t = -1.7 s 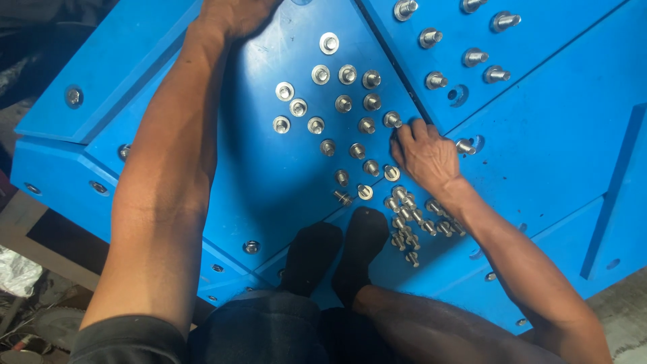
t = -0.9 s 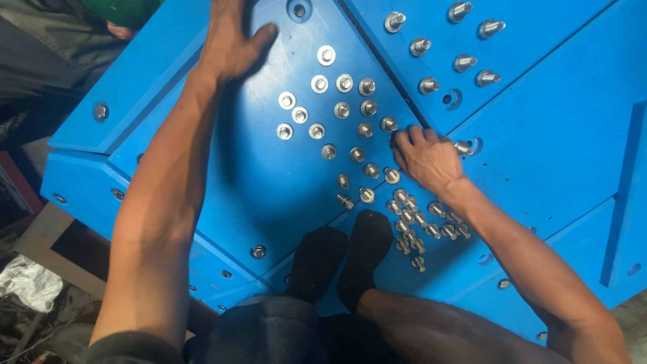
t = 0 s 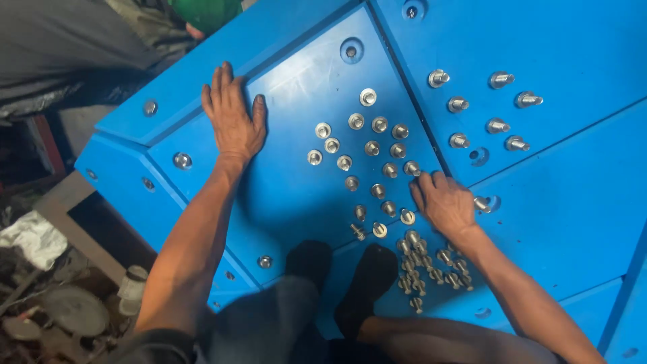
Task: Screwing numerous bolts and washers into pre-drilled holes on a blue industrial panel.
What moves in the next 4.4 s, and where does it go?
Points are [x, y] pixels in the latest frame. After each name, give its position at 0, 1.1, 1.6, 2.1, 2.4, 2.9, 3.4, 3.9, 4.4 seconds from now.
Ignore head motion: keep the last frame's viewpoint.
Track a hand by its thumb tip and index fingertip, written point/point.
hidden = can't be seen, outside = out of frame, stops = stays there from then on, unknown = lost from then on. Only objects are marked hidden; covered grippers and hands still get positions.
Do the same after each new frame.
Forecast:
steel hex bolt: [368, 97] [368, 97] [368, 97] [368, 97] [372, 96] [351, 52] [354, 52] [352, 54] [349, 54]
flat steel washer: [368, 97] [368, 97] [368, 97] [368, 97] [373, 96] [365, 82] [358, 67] [350, 53] [347, 53]
left hand: [263, 100]/[243, 77] [254, 85]/[233, 64] [251, 86]/[232, 64] [254, 87]/[236, 64] [255, 87]/[235, 65] [254, 88]/[234, 66] [253, 89]/[237, 68] stops
right hand: [414, 187]/[428, 185] [413, 188]/[427, 191] [418, 186]/[432, 191] [392, 120]/[394, 96] [367, 93]/[369, 80] [353, 57]/[346, 34] [351, 58]/[345, 44] [352, 64]/[340, 52] [356, 62]/[342, 41]

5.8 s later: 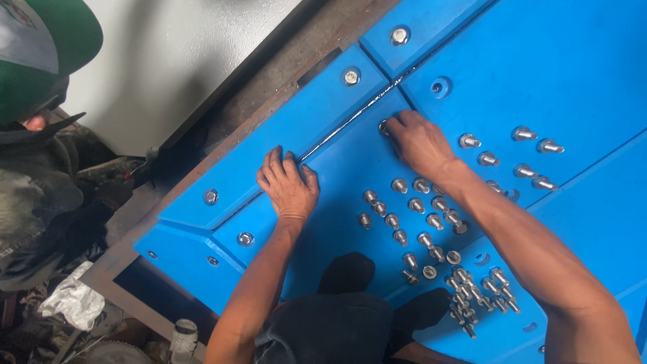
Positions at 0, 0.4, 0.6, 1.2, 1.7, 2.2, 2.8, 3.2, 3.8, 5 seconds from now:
steel hex bolt: [385, 127] [384, 127] [386, 126] [384, 121] [384, 126] [423, 154] [440, 181] [399, 184] [407, 203] [394, 216]
flat steel washer: [384, 127] [383, 127] [385, 126] [384, 125] [384, 125] [384, 125] [389, 125] [362, 186] [381, 194] [387, 212]
left hand: [306, 169]/[290, 155] [305, 168]/[290, 155] [305, 168]/[290, 154] [306, 168]/[288, 153] [306, 168]/[290, 153] [321, 165]/[312, 146] [394, 135]/[391, 129] [373, 194]/[368, 193] [399, 207]/[391, 205] [397, 224]/[393, 216]
right hand: [397, 137]/[390, 127] [387, 141]/[393, 127] [386, 138]/[394, 125] [379, 126]/[399, 130] [384, 135]/[394, 123] [434, 157]/[440, 152] [455, 187]/[451, 187] [411, 192]/[413, 188] [421, 215]/[427, 208] [420, 247]/[429, 230]

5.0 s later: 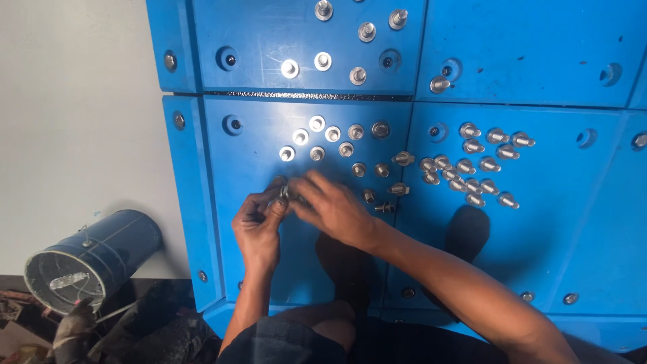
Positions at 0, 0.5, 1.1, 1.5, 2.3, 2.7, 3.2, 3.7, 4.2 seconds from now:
steel hex bolt: [284, 192] [292, 189] [239, 129] [245, 126] stops
flat steel washer: [284, 192] [300, 188] [241, 129] [248, 125] stops
left hand: [279, 200]/[278, 195] [307, 192]/[300, 181] [266, 128]/[258, 118] [391, 132]/[396, 119] [429, 133]/[419, 96] [425, 134]/[419, 101] [429, 124]/[420, 103] [434, 130]/[422, 96] [432, 132]/[421, 96]
right hand: [292, 209]/[291, 187] [309, 199]/[306, 188] [590, 189]/[594, 166] [614, 194]/[626, 177] [584, 139]/[618, 128] [588, 139]/[618, 128] [590, 143]/[616, 126] [534, 156]/[553, 128] [609, 150]/[629, 141]

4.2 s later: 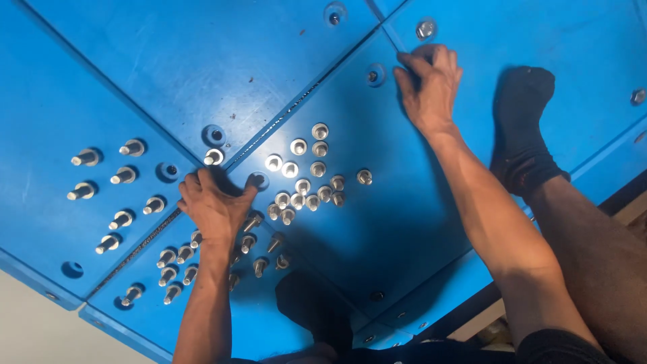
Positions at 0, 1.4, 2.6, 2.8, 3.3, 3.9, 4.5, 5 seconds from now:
steel bolt with washer: [319, 131] [319, 131] [397, 108] [398, 94] [372, 78] stops
left hand: [254, 186]/[213, 175] [209, 192]/[202, 186] [255, 183]/[224, 177] stops
right hand: [395, 74]/[400, 56] [357, 107]/[355, 89] [391, 115]/[400, 109] [398, 101]/[400, 88] [384, 81]/[370, 71] [377, 81]/[370, 73] [377, 83]/[372, 71] [385, 79]/[375, 73]

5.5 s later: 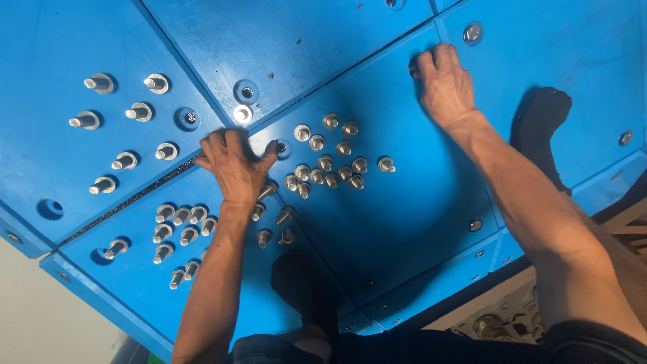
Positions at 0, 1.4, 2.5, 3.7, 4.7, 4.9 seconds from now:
left hand: [277, 150]/[243, 136] [273, 153]/[240, 138] [271, 152]/[239, 138] [270, 150]/[240, 136] [261, 160]/[239, 143] [263, 161]/[241, 144]
right hand: [428, 74]/[422, 65] [403, 69]/[428, 65] [406, 69]/[429, 67] [422, 55]/[435, 59] [294, 145]/[292, 132] [289, 139]/[297, 123]

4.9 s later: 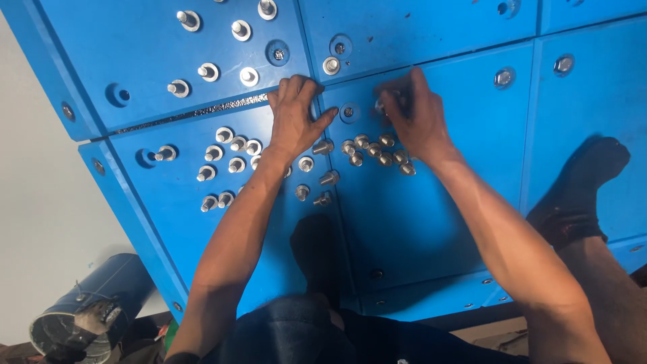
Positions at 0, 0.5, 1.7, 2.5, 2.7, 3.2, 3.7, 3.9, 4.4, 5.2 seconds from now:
steel bolt with washer: [381, 104] [352, 111] hidden [350, 112] [349, 112] [351, 114] stops
left hand: [335, 117]/[321, 94] [336, 116]/[322, 93] [331, 118]/[319, 94] [307, 116]/[304, 96] [242, 150]/[228, 132] [138, 223]/[121, 222] [144, 208]/[120, 209] stops
right hand: [375, 101]/[387, 88] [358, 124]/[354, 105] [365, 126]/[357, 115] [350, 112]/[365, 109] [361, 122]/[360, 105] [347, 121]/[363, 118] [360, 122]/[357, 110] [344, 120]/[360, 115] [359, 124]/[357, 111] [345, 122]/[353, 111]

